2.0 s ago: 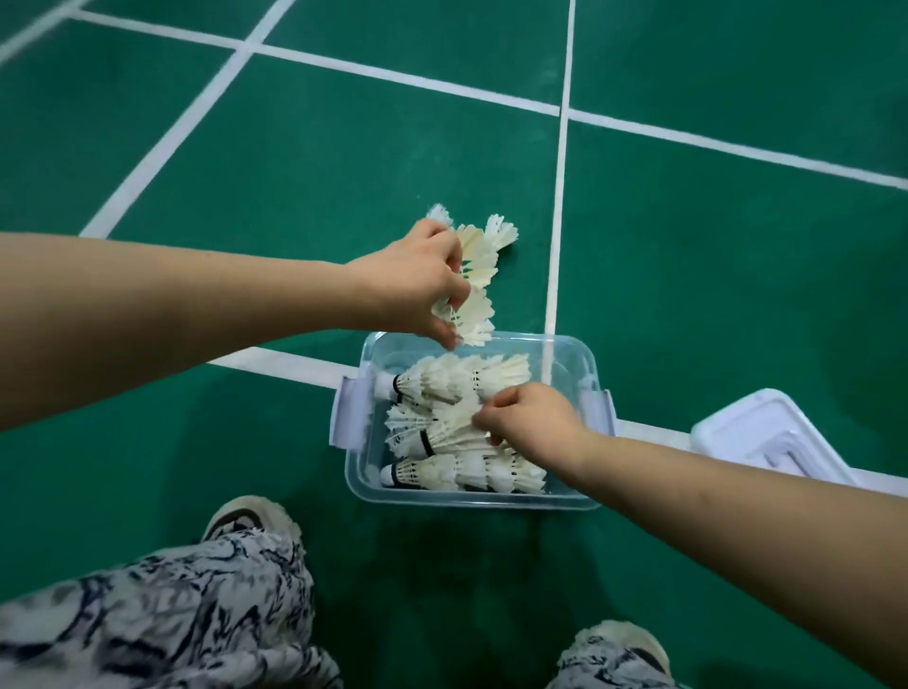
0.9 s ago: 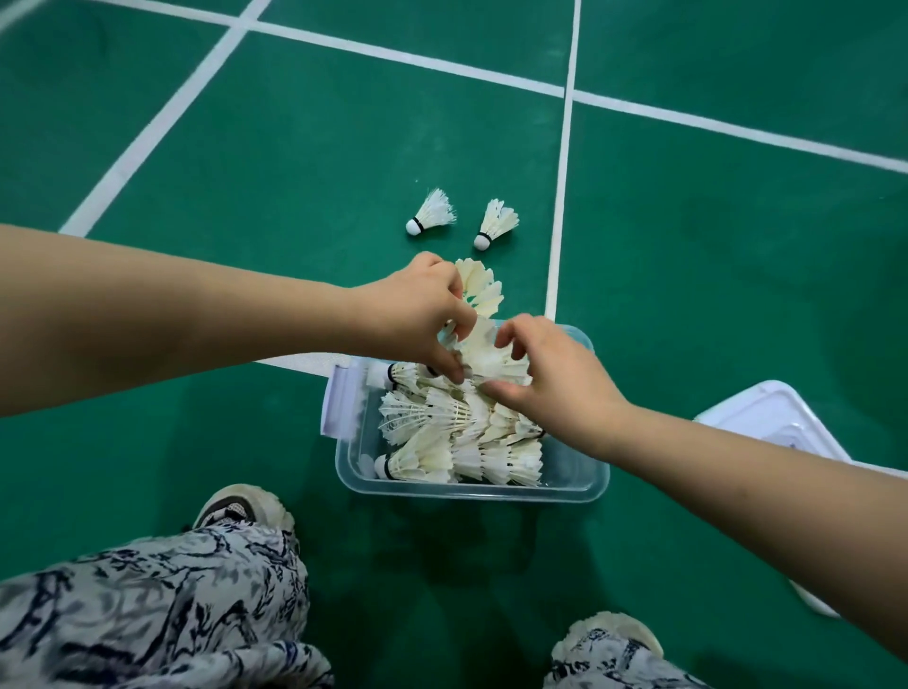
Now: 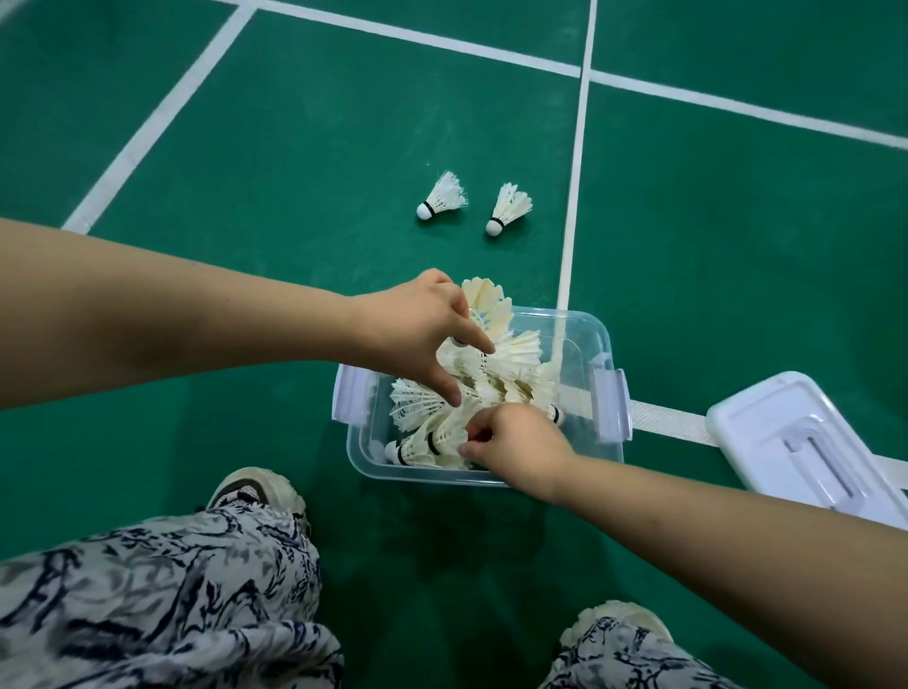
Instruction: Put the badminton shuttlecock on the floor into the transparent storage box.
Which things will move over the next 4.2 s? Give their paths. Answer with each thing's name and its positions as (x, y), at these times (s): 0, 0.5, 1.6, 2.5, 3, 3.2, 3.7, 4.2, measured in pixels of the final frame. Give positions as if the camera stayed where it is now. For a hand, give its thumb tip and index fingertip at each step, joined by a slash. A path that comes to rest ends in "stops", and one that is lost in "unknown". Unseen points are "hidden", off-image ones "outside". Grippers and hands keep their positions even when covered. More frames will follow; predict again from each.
white feather shuttlecock: (443, 196) (443, 196) (443, 196) (443, 196) (443, 196) (463, 203) (475, 211) hidden
white feather shuttlecock: (508, 209) (508, 209) (508, 209) (508, 209) (508, 209) (507, 207) (508, 223) (549, 228)
stacked cream shuttlecocks: (484, 307) (478, 337) (474, 445) (482, 423) hidden hidden hidden hidden
left hand: (471, 402)/(504, 345) (462, 425)/(498, 374) (472, 405)/(511, 391) (511, 256)/(518, 265) (463, 202)/(475, 172) (462, 202)/(470, 177) (474, 203)/(474, 207) (540, 207)/(541, 213)
right hand: (456, 444)/(463, 444) (475, 426)/(477, 417) (491, 453)/(486, 461) (508, 259)/(523, 265) (525, 212)/(525, 190) (507, 212)/(527, 178) (517, 218)/(519, 218) (558, 220)/(570, 226)

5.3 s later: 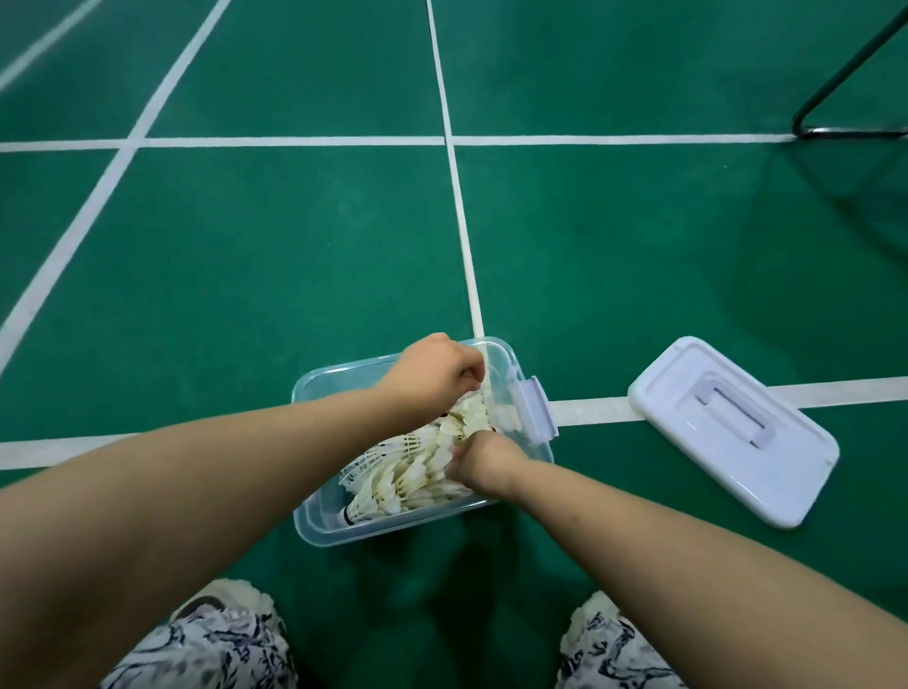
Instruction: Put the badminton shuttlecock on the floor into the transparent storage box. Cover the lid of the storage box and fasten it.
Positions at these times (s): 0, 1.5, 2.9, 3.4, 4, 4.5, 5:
white box lid with handle: (733, 429) (733, 429) (733, 429) (734, 437) (698, 329) (446, 368) (405, 436)
left hand: (474, 371)/(476, 376) (481, 450)/(476, 407) (690, 427)/(679, 385) (684, 445)/(680, 404) (653, 346)/(664, 280) (404, 416)/(413, 360) (387, 493)/(393, 439)
right hand: (453, 465)/(458, 462) (487, 463)/(480, 461) (730, 435)/(768, 409) (746, 424)/(753, 431) (656, 288)/(712, 305) (409, 341)/(461, 343) (370, 408)/(425, 407)

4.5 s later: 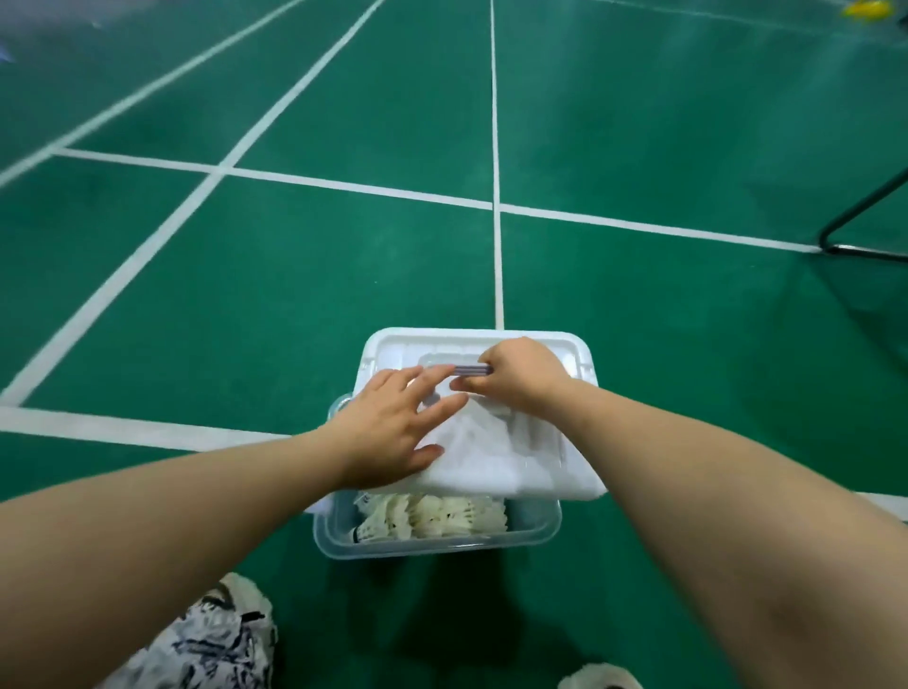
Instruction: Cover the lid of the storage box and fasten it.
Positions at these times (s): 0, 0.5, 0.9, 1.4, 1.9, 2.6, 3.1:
white box lid with handle: (478, 412) (428, 470) (433, 468) (436, 469) (439, 452) stops
left hand: (435, 449)/(449, 399) (404, 522)/(416, 471) (409, 509)/(423, 459) (355, 444)/(294, 452) (343, 416)/(318, 440) (345, 412)/(328, 437) (354, 416)/(335, 412)
right hand: (449, 382)/(496, 391) (401, 438)/(451, 445) (413, 430)/(447, 437) (513, 440)/(570, 415) (532, 428)/(559, 449) (536, 427)/(553, 448) (535, 430)/(552, 429)

